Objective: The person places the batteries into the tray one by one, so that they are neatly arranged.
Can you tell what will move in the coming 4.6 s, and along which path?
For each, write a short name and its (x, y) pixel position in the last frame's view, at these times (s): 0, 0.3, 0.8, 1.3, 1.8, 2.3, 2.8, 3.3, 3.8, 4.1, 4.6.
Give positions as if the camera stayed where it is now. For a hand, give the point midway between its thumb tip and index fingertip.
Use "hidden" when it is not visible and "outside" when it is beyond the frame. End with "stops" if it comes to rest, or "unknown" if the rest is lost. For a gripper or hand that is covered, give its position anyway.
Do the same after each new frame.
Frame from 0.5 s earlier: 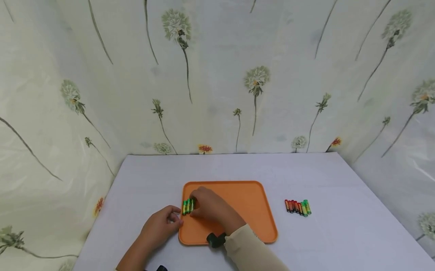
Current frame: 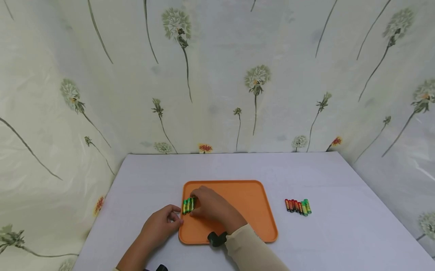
right hand: (199, 204) (199, 203) (201, 202) (211, 197) (227, 192) (249, 187) (279, 185) (297, 192) (303, 200) (309, 204) (310, 205)

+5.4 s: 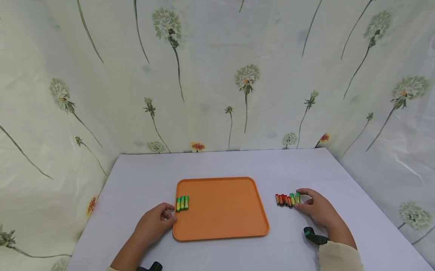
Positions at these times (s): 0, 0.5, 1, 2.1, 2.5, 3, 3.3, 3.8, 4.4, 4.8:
green and yellow battery: (297, 199) (298, 196) (289, 187) (246, 182) (233, 186) (219, 192) (212, 195) (202, 196) (195, 199) (190, 200)
right hand: (301, 195) (301, 194) (290, 186) (250, 180) (238, 185) (225, 191) (218, 195) (208, 196) (201, 200) (198, 201)

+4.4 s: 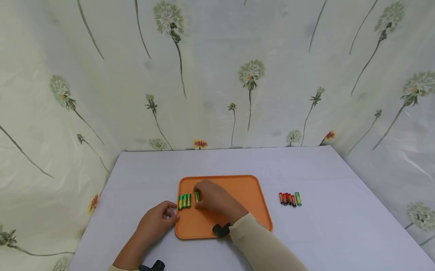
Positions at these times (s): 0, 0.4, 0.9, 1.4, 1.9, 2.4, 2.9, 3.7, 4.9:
right hand: (204, 198) (201, 199) (200, 200) (199, 197) (206, 193) (219, 186) (239, 183) (266, 180) (294, 194)

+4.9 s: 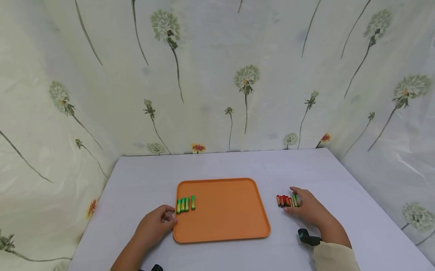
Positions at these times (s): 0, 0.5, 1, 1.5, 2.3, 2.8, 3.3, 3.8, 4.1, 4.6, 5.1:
green and yellow battery: (295, 201) (295, 201) (295, 202) (296, 199) (290, 192) (269, 187) (251, 184) (236, 185) (229, 186) (217, 189) (205, 195)
right hand: (292, 196) (299, 200) (300, 200) (301, 198) (294, 192) (274, 186) (256, 183) (242, 184) (235, 185) (224, 189) (213, 195)

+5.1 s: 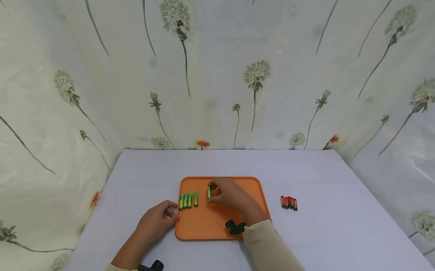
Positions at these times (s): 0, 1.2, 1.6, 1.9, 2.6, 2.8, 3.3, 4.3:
green and yellow battery: (209, 193) (197, 199) stops
right hand: (217, 193) (205, 200) (205, 200) (204, 199) (204, 197) (205, 196) (218, 194) (263, 187)

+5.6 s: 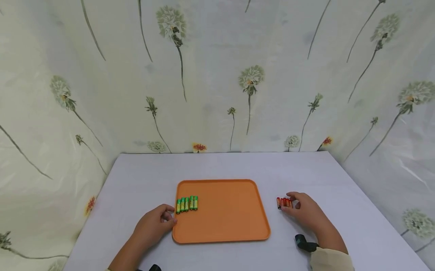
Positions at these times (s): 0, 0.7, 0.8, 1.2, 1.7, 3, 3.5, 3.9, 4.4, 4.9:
red and black battery: (290, 204) (291, 206) (291, 206) (290, 206) (291, 205) (278, 194) (263, 191) (247, 189) (227, 191) (217, 194)
right hand: (289, 199) (293, 204) (293, 204) (293, 204) (294, 203) (279, 192) (267, 189) (252, 187) (233, 190) (223, 194)

